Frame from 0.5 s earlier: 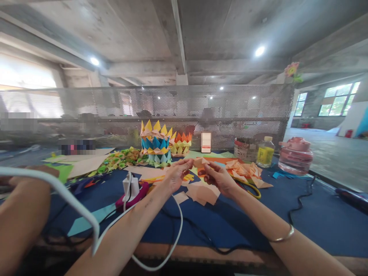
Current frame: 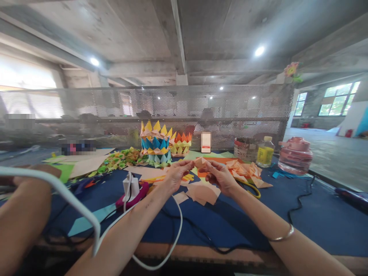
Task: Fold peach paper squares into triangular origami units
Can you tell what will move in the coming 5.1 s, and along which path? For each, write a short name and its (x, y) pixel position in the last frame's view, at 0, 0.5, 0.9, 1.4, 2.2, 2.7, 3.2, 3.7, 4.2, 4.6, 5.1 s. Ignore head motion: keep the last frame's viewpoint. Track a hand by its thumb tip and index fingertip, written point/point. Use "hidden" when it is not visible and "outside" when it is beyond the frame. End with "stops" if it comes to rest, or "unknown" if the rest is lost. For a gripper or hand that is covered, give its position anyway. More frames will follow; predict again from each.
left hand: (196, 163)/(195, 163) (203, 168)/(201, 163) (200, 166)/(198, 165) (201, 167)/(198, 165) (199, 165)/(193, 166) (201, 166)/(199, 162) (203, 170)/(201, 169) (202, 168)/(199, 165) (202, 168)/(198, 167) (203, 169)/(199, 170) (204, 173)/(200, 170)
right hand: (206, 162)/(201, 163) (207, 162)/(204, 165) (203, 166)/(201, 168) (205, 165)/(205, 168) (204, 166)/(206, 170) (203, 167)/(204, 161) (201, 169)/(201, 173) (205, 164)/(205, 166) (204, 166)/(205, 168) (203, 167)/(204, 169) (202, 170)/(202, 172)

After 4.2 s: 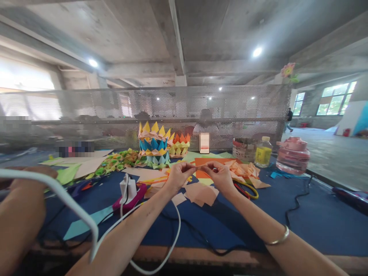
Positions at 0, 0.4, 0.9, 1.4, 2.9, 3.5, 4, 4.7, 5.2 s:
right hand: (201, 167)/(202, 169) (201, 168)/(202, 170) (199, 171)/(200, 173) (197, 173)/(198, 175) (201, 174)/(199, 174) (201, 174)/(201, 174) (198, 174)/(199, 175) (201, 175)/(199, 174) (201, 174)/(197, 175)

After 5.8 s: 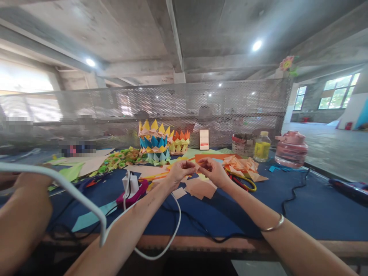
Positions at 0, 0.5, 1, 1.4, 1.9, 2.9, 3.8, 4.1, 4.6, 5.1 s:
folded peach paper unit: (197, 166) (197, 167) (195, 169) (196, 169) (197, 170) (212, 155) hidden hidden hidden hidden
left hand: (199, 169)/(195, 167) (200, 171)/(194, 167) (199, 171)/(193, 164) (201, 169)/(198, 171) (201, 171)/(198, 174) (197, 172)/(195, 174) (195, 175)/(195, 179) (195, 175)/(196, 179) (196, 176)/(196, 179) (200, 175)/(195, 175)
right hand: (198, 168)/(197, 163) (196, 169)/(201, 174) (197, 171)/(199, 173) (197, 169)/(199, 173) (196, 171)/(199, 174) (215, 156)/(215, 158) (203, 189)/(211, 183) (206, 189)/(210, 184) (205, 192)/(207, 180) (204, 194)/(204, 176)

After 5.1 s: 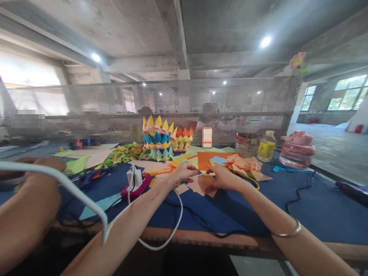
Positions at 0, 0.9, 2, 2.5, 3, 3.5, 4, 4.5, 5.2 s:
peach paper square: (207, 182) (202, 167) (204, 162) (204, 164) (204, 165) (204, 166) (202, 166) stops
left hand: (203, 172)/(198, 172) (205, 169)/(203, 169) (204, 164)/(207, 160) (205, 168)/(204, 160) (205, 168)/(203, 162) (205, 169)/(204, 162) (205, 174)/(205, 166) (205, 172)/(203, 167) (205, 170)/(202, 165)
right hand: (207, 191)/(206, 173) (205, 165)/(206, 159) (208, 160)/(211, 163) (205, 162)/(209, 167) (205, 163)/(210, 169) (205, 163)/(211, 169) (205, 163)/(210, 169) (202, 167)/(207, 170) (202, 168)/(208, 171)

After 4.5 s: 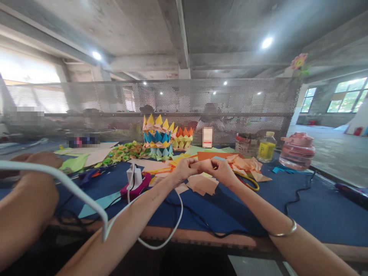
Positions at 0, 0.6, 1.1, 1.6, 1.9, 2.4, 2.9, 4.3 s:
right hand: (201, 167)/(207, 170) (202, 168)/(208, 172) (203, 167)/(209, 172) (203, 167)/(205, 165) (202, 170)/(211, 174) (203, 168)/(212, 173) (204, 167)/(213, 172) (212, 166)/(207, 168)

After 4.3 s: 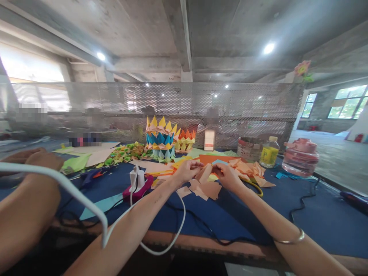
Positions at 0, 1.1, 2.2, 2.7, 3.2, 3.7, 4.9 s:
peach paper square: (205, 172) (200, 171) (202, 164) (204, 164) (206, 164) stops
left hand: (204, 170)/(206, 167) (205, 180)/(206, 177) (205, 172)/(204, 167) (207, 177)/(208, 167) (211, 175)/(211, 168) (210, 175)/(209, 167) (209, 170)/(207, 169)
right hand: (215, 170)/(210, 172) (212, 172)/(205, 158) (207, 170)/(204, 169) (208, 168)/(208, 170) (208, 168)/(211, 171) (208, 168)/(214, 158) (209, 167)/(213, 172)

